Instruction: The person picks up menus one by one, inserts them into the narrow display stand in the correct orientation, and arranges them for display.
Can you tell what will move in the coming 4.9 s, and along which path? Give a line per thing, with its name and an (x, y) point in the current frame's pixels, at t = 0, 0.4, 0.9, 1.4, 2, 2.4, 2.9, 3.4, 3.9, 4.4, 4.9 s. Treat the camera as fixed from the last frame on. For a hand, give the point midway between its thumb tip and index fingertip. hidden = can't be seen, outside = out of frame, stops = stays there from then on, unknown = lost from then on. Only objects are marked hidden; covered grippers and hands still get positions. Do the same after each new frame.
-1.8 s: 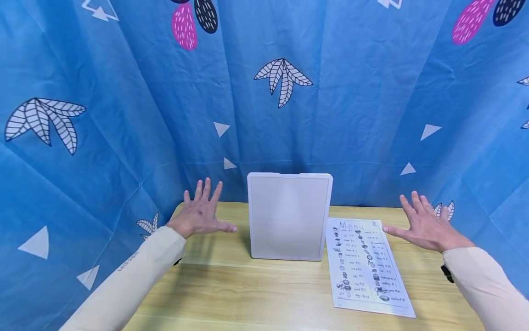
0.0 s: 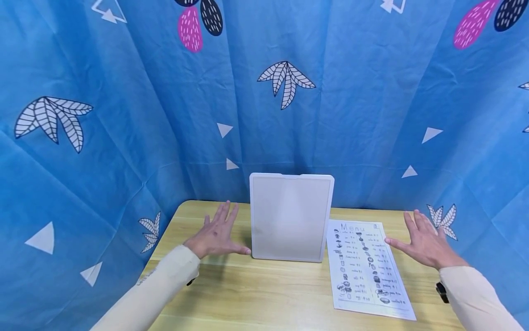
left hand: (240, 228) (245, 233) (252, 238) (258, 242) (265, 246) (272, 251) (283, 255) (292, 257) (301, 260) (307, 263) (313, 267)
right hand: (396, 226) (394, 226) (395, 227) (397, 230) (394, 233) (393, 235) (390, 237) (390, 239) (389, 240) stops

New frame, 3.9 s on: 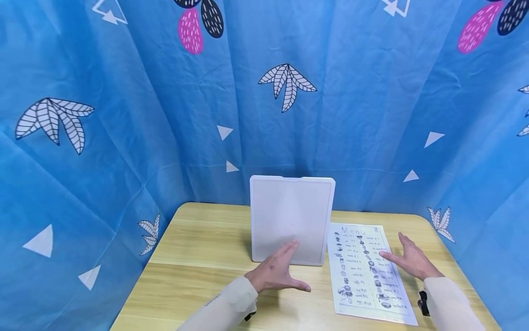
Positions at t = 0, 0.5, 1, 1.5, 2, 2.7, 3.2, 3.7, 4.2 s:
white paper menu sheet: (367, 269) (367, 269) (367, 269) (367, 269) (367, 269) (367, 269) (360, 271) (358, 267) (355, 261)
left hand: (302, 264) (308, 267) (314, 272) (317, 277) (324, 280) (329, 283) (332, 288) (332, 293) (330, 298)
right hand: (390, 244) (392, 245) (391, 247) (389, 249) (388, 251) (387, 253) (383, 257) (381, 257) (373, 256)

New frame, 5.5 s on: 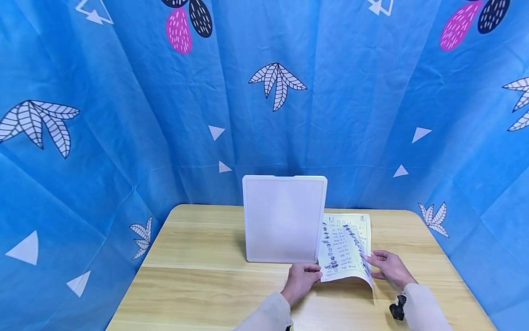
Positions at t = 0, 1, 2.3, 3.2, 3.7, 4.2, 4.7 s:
white paper menu sheet: (347, 246) (349, 243) (352, 244) (355, 239) (355, 232) (354, 227) (355, 219)
left hand: (321, 275) (319, 267) (310, 262) (304, 257) (301, 250) (295, 244) (293, 238)
right hand: (367, 256) (369, 255) (383, 236) (393, 221) (395, 217) (394, 213) (398, 208)

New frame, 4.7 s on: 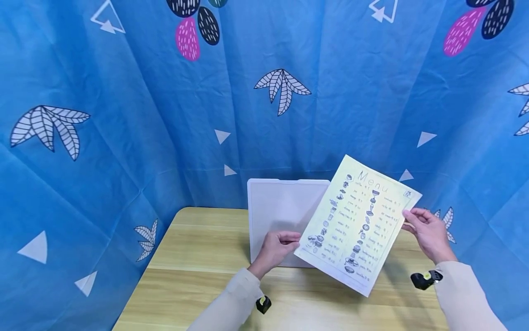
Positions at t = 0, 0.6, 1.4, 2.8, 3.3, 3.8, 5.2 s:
white paper menu sheet: (360, 223) (356, 215) (349, 205) (337, 191) (331, 185) (324, 179) (316, 159)
left hand: (297, 242) (293, 236) (286, 226) (274, 216) (269, 211) (262, 207) (249, 187)
right hand: (403, 212) (401, 206) (394, 195) (383, 178) (377, 172) (370, 165) (360, 144)

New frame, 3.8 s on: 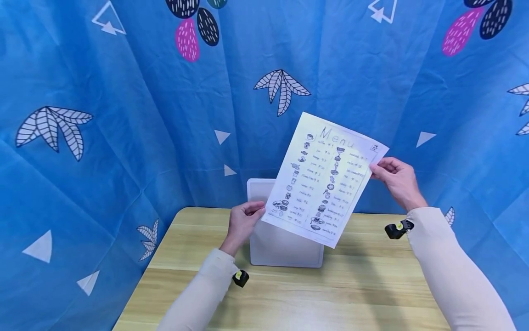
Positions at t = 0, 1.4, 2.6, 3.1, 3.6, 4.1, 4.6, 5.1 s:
white paper menu sheet: (323, 179) (315, 159) (311, 136) (306, 126) (303, 117) (302, 110) (298, 101) (297, 99)
left hand: (262, 206) (249, 187) (242, 167) (237, 158) (234, 150) (231, 144) (226, 137) (226, 137)
right hand: (369, 165) (359, 144) (356, 126) (353, 117) (352, 109) (351, 102) (350, 96) (349, 93)

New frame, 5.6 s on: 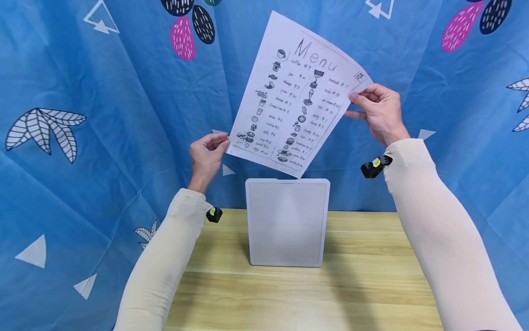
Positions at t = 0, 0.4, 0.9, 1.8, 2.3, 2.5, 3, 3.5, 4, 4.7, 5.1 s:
white paper menu sheet: (294, 97) (295, 97) (296, 103) (295, 106) (299, 111) (300, 112) (301, 117) (299, 118) (298, 124) stops
left hand: (224, 137) (224, 138) (228, 144) (231, 149) (237, 155) (240, 158) (244, 163) stops

